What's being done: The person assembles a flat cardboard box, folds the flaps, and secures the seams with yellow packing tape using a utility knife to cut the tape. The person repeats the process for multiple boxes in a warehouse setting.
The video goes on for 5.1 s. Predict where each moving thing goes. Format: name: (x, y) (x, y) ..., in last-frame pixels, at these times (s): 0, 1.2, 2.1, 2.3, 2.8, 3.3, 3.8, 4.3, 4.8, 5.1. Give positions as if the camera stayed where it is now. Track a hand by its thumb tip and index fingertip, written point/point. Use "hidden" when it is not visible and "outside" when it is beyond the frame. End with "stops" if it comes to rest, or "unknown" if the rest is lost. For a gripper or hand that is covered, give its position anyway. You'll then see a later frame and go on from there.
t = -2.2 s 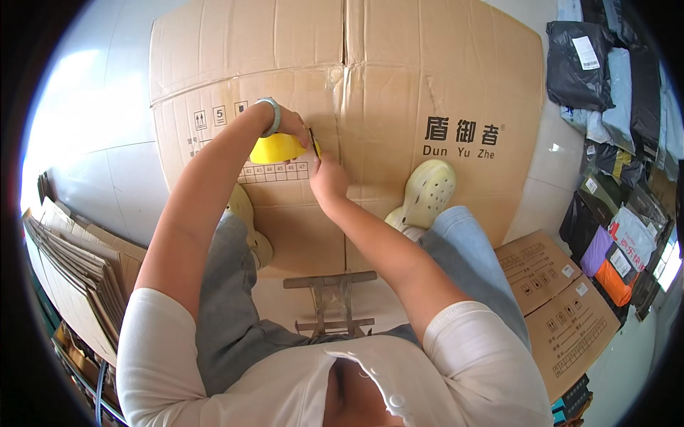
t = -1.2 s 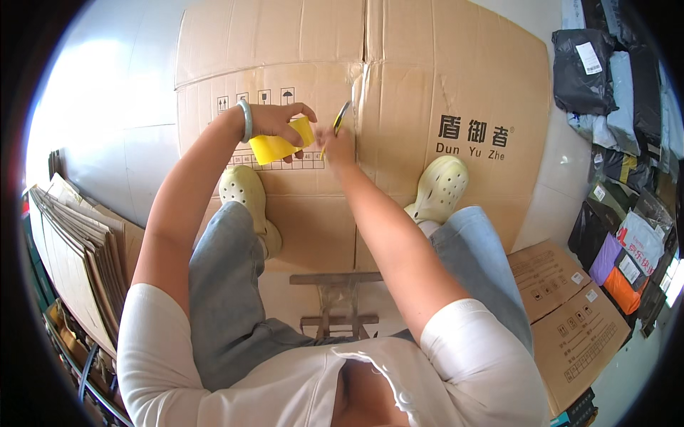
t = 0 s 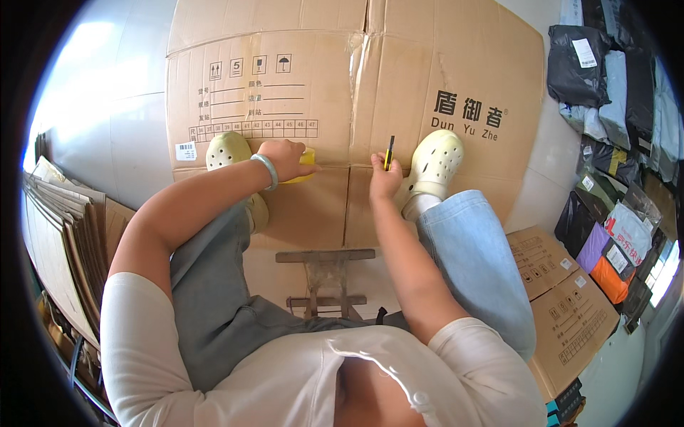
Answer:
yellow packing tape roll: (297, 165) (293, 154) (294, 166) (294, 165) (296, 165) (261, 145) (264, 196) outside outside outside
yellow utility knife: (389, 154) (397, 162) (336, 164) (327, 166) (322, 183) (327, 140) (381, 145) outside outside outside
left hand: (318, 170)/(296, 156) (326, 164)/(305, 154) (325, 170)/(309, 143) (323, 172)/(311, 142) (320, 172)/(311, 149) (278, 173)/(289, 140) (289, 168)/(300, 137) outside outside outside
right hand: (375, 156)/(379, 160) (387, 149)/(398, 154) (335, 161)/(335, 166) (327, 174)/(332, 171) (323, 191)/(328, 190) (319, 143)/(316, 145) (369, 147)/(370, 154) outside outside outside

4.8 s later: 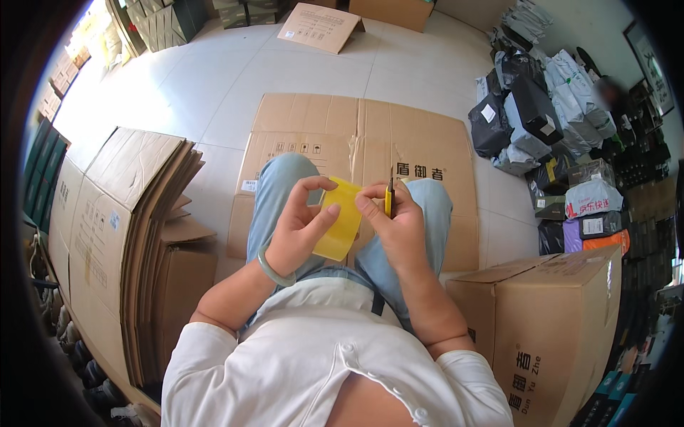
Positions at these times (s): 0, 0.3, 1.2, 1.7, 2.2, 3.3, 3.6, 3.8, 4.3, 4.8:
yellow packing tape roll: (337, 219) (341, 221) (342, 234) (346, 242) (348, 243) (219, 257) (173, 267) (143, 257) (104, 296) (117, 354)
yellow utility knife: (389, 199) (384, 208) (390, 217) (382, 223) (382, 228) (366, 253) (356, 256) (358, 259) (334, 254) (287, 231)
left hand: (335, 210)/(331, 187) (342, 214)/(340, 180) (343, 208)/(350, 203) (350, 217)/(355, 210) (353, 227)/(356, 217) (195, 243)/(200, 229) (140, 256)/(147, 239) (108, 248)/(112, 230) (92, 280)/(89, 280) (107, 337)/(103, 339)
right hand: (360, 201)/(366, 197) (362, 206)/(372, 203) (373, 213)/(375, 201) (366, 218)/(374, 205) (368, 221)/(375, 217) (372, 231)/(358, 233) (353, 253)/(350, 231) (358, 259)/(353, 239) (340, 247)/(335, 241) (303, 219)/(298, 210)

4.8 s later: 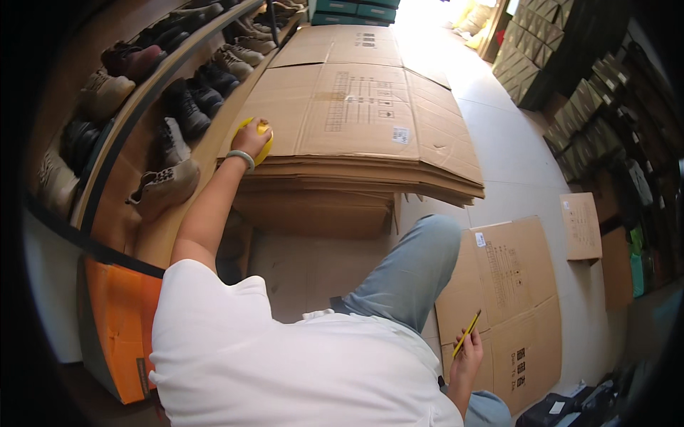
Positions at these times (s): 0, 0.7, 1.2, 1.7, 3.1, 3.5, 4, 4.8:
yellow packing tape roll: (254, 141) (313, 121) (319, 122) stops
yellow utility knife: (466, 334) (418, 182) (370, 127) stops
large cardboard box with white label: (504, 315) (504, 315) (504, 315) (504, 315) (530, 324) (546, 330) (567, 317) (510, 359)
left hand: (273, 130)/(267, 123) (341, 139)/(327, 104) (433, 281)/(446, 296) (435, 263)/(440, 286) (451, 295)/(440, 321) (465, 298)/(475, 286) (604, 252)/(608, 237) (532, 322)/(533, 313)
right hand: (468, 335)/(471, 325) (420, 183)/(435, 176) (480, 242)/(482, 229) (430, 362)/(423, 362) (534, 367)/(531, 367) (569, 385)/(570, 379) (623, 370)/(618, 366) (539, 407)/(532, 408)

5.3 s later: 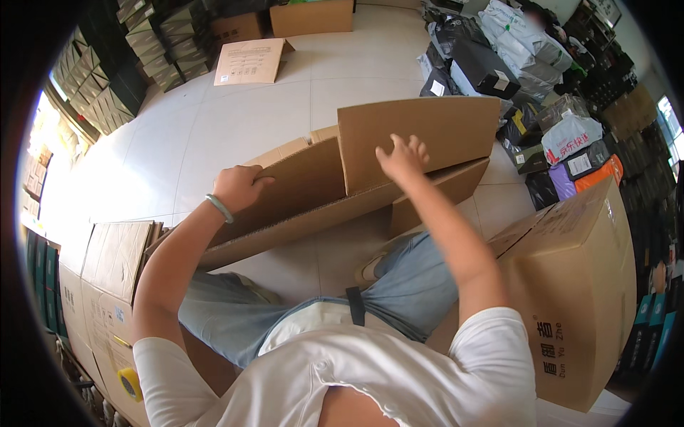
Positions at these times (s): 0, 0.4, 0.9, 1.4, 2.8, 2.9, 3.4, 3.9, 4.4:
large cardboard box with white label: (353, 181) (345, 174) (310, 157) (269, 182) (219, 182) (230, 177) (246, 165) (283, 149) (310, 136)
left hand: (270, 180)/(256, 183) (261, 114)/(246, 118) (150, 50)/(143, 55) (83, 78)/(84, 82) (104, 175)/(105, 169) (125, 179)/(124, 171) (185, 190)/(167, 166) (205, 216)/(179, 182) (207, 210)/(179, 183)
right hand: (379, 153)/(398, 136) (409, 199)/(410, 196) (523, 145)/(519, 135) (592, 189)/(584, 173) (446, 227)/(461, 183) (433, 216)/(448, 176) (421, 178)/(430, 151) (455, 107)/(447, 123) (454, 90)/(453, 84)

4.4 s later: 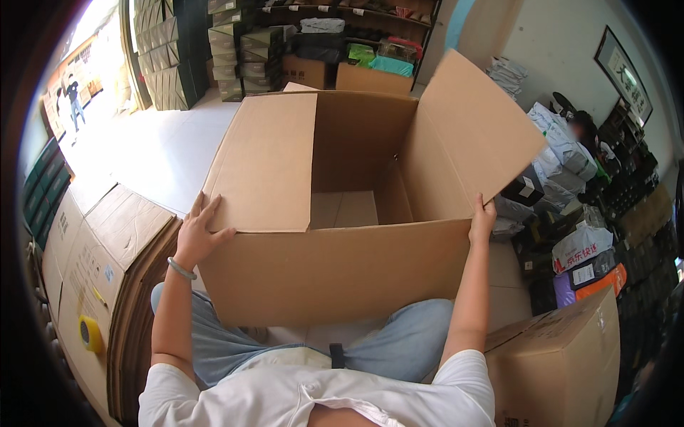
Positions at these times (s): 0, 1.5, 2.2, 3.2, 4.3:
large cardboard box with white label: (347, 208) (302, 227) (333, 237) (331, 212) (283, 233)
left hand: (234, 233)/(217, 199) (157, 249)/(175, 244) (373, 304)/(398, 298) (253, 162)/(254, 158) (205, 152)/(196, 136)
right hand: (479, 194)/(479, 188) (478, 339)/(489, 310) (470, 228)/(486, 202) (389, 261)/(416, 250) (432, 281)/(412, 265)

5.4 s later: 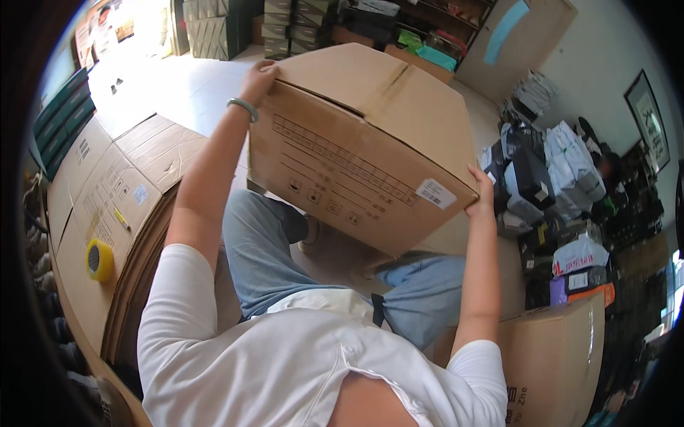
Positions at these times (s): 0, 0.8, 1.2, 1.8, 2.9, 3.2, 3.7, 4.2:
large cardboard box with white label: (363, 149) (359, 157) (354, 151) (360, 119) (296, 130) (290, 135) (295, 128) (298, 130)
large taped cardboard box: (545, 363) (545, 363) (545, 363) (545, 363) (545, 363) (531, 379) (538, 336) (534, 328)
left hand: (278, 67)/(273, 62) (259, 163)/(267, 167) (247, 180)/(261, 187) (255, 167)/(247, 162) (203, 173)/(200, 170) (190, 187)/(187, 184) (190, 182)/(188, 180) (195, 174)/(195, 173)
right hand: (471, 164)/(459, 160) (388, 261)/(394, 248) (387, 249)/(393, 245) (405, 207)/(407, 206) outside outside (493, 418)/(489, 411) (439, 333)/(447, 330)

